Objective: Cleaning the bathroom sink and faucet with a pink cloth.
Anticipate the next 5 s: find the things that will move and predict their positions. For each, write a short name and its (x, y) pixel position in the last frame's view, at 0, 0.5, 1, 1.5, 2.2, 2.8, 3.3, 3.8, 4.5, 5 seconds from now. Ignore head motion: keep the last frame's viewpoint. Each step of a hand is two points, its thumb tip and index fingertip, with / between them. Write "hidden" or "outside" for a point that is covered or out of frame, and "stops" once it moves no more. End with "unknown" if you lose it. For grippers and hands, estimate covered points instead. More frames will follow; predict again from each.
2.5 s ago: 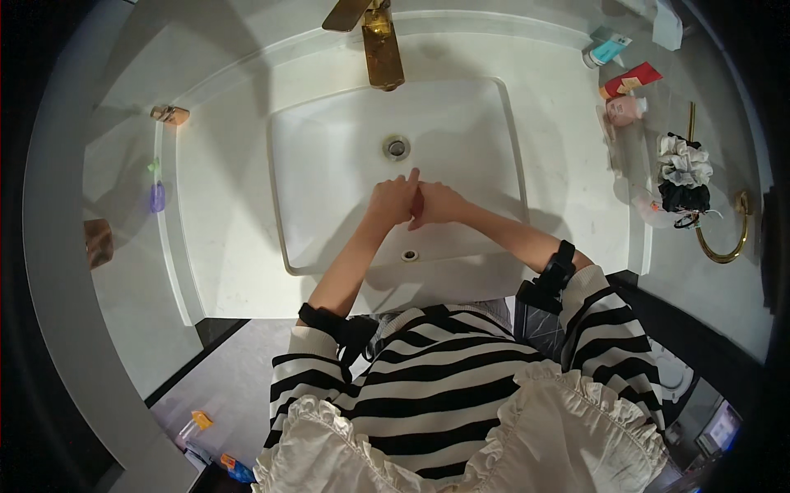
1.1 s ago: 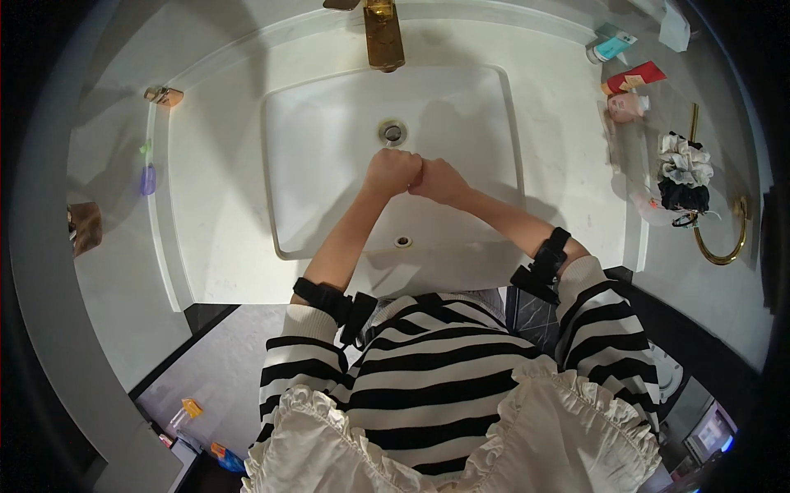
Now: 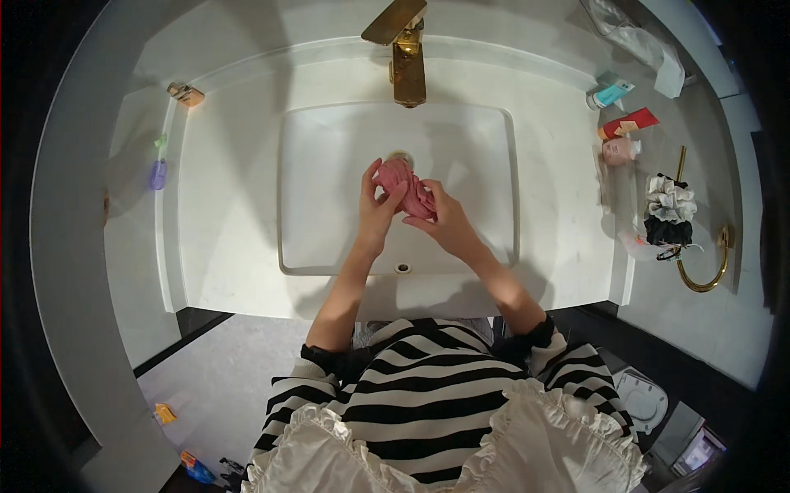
pink cloth: (405, 189) (424, 199) (452, 168) (485, 184) (496, 160) (463, 150) (455, 210) (485, 227) (553, 309) (605, 349)
left hand: (403, 183)/(381, 159) (390, 216)/(403, 179) (397, 209)/(398, 174) (356, 220)/(348, 184) (425, 172)/(423, 163) (435, 149)/(423, 150) (499, 256)/(501, 246) (501, 295)/(518, 287) (349, 225)/(344, 192) (267, 215)/(262, 193)
right hand: (406, 219)/(423, 186) (459, 192)/(459, 184) (516, 137)/(508, 135) (576, 123)/(552, 110) (586, 143)/(574, 131) (496, 200)/(536, 186) (456, 235)/(463, 213) (486, 192)/(477, 177) (565, 291)/(555, 275) (633, 342)/(633, 332)

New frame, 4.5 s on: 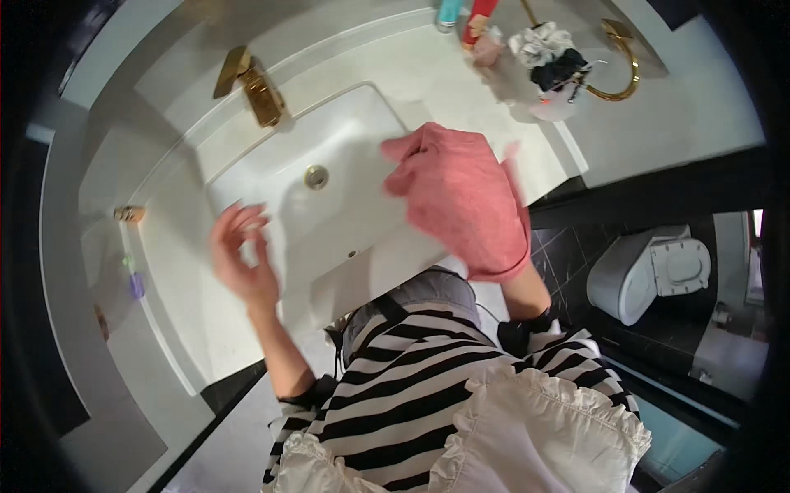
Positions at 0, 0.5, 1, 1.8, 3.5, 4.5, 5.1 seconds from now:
pink cloth: (463, 197) (573, 213) (493, 206) (481, 228) (535, 193) (513, 208) (533, 215)
left hand: (253, 228)/(233, 205) (207, 259)/(198, 246) (226, 267)/(219, 256) (219, 292)/(213, 282) (302, 430)/(297, 423) (306, 411)/(302, 401) (312, 424)/(308, 416)
right hand: (459, 173)/(442, 168) (598, 189)/(588, 179) (495, 184)/(496, 186) (436, 247)/(439, 233) (531, 209)/(535, 206) (512, 212)/(519, 203) (533, 195)/(536, 199)

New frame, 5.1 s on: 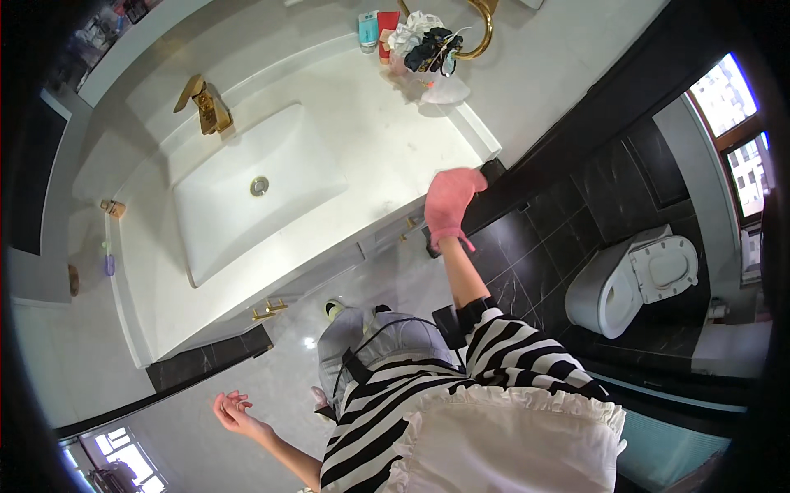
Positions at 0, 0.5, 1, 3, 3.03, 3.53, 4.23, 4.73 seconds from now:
pink cloth: (451, 202) (467, 187) (464, 183) (357, 230) (355, 229) (452, 163) (224, 297) (236, 286)
left hand: (223, 399)/(222, 391) (218, 382)/(218, 375) (213, 369)/(213, 362) (219, 331)/(215, 323) (221, 325)/(217, 316) (225, 372)/(216, 366) (234, 455)/(226, 455) (238, 430)/(230, 428)
right hand: (448, 181)/(451, 186) (467, 168)/(462, 177) (457, 171)/(457, 175) (345, 231)/(344, 226) (334, 236)/(331, 232) (437, 155)/(439, 151) (205, 315)/(203, 310) (231, 307)/(229, 306)

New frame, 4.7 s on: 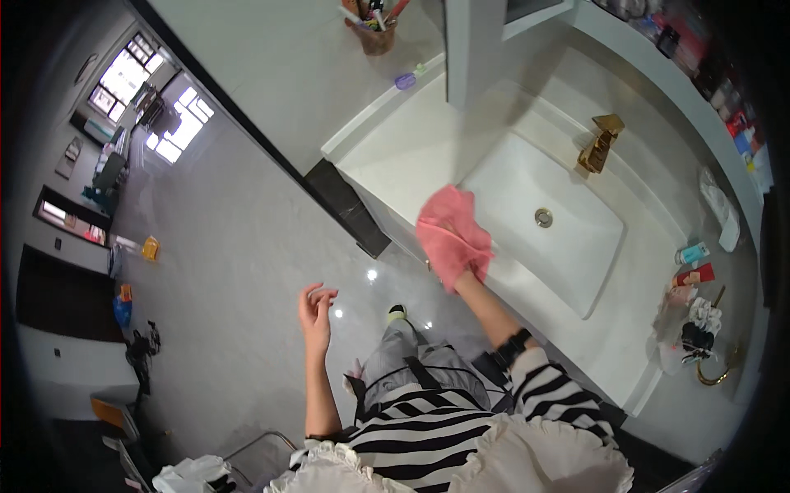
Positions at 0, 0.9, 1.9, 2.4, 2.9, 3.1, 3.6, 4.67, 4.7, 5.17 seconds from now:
pink cloth: (453, 235) hidden hidden hidden hidden hidden hidden (433, 138) (436, 136) (419, 124)
left hand: (324, 295)/(320, 285) (276, 302)/(273, 295) (265, 331)/(261, 325) (283, 302)/(276, 298) (286, 308)/(278, 304) (287, 306)/(280, 303) unknown

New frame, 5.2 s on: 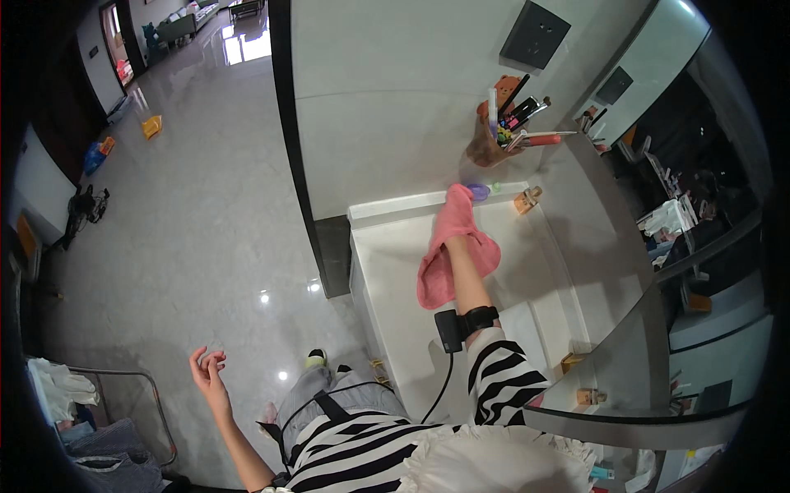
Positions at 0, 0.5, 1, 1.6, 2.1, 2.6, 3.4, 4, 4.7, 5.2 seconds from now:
pink cloth: (457, 240) (403, 246) (389, 243) (387, 242) (410, 241) (390, 252) (384, 238) (378, 245) (396, 280) (435, 323)
left hand: (212, 357)/(206, 347) (216, 351)/(210, 340) (211, 354)/(205, 344) (213, 350)/(209, 341) (209, 360)/(204, 351) (217, 345)/(213, 336) (214, 364)/(214, 357) (216, 365)/(218, 360) stops
right hand: (454, 199)/(449, 198) (377, 215)/(382, 212) (390, 223)/(393, 211) (382, 218)/(385, 214) (404, 215)/(406, 211) (354, 251)/(349, 233) (357, 214)/(366, 203) (351, 224)/(362, 213) (363, 284)/(372, 244) (425, 311)/(447, 277)

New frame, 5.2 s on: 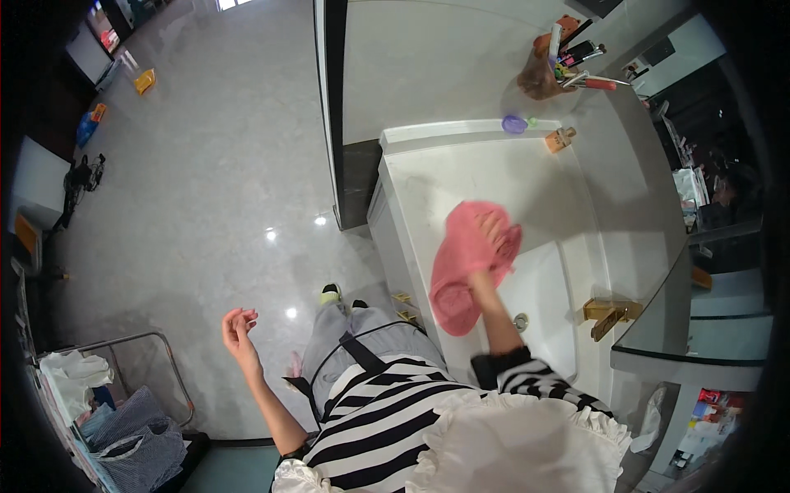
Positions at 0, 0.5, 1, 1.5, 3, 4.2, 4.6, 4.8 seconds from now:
pink cloth: (473, 259) (462, 262) (450, 265) hidden (464, 208) (467, 219) (455, 222) (453, 222)
left hand: (241, 312)/(243, 304) (241, 315)/(243, 309) (241, 313)/(242, 307) (257, 303)/(260, 303) (262, 265)/(260, 249) (434, 246)/(441, 224) (455, 229)/(447, 205) (454, 233)/(449, 200)

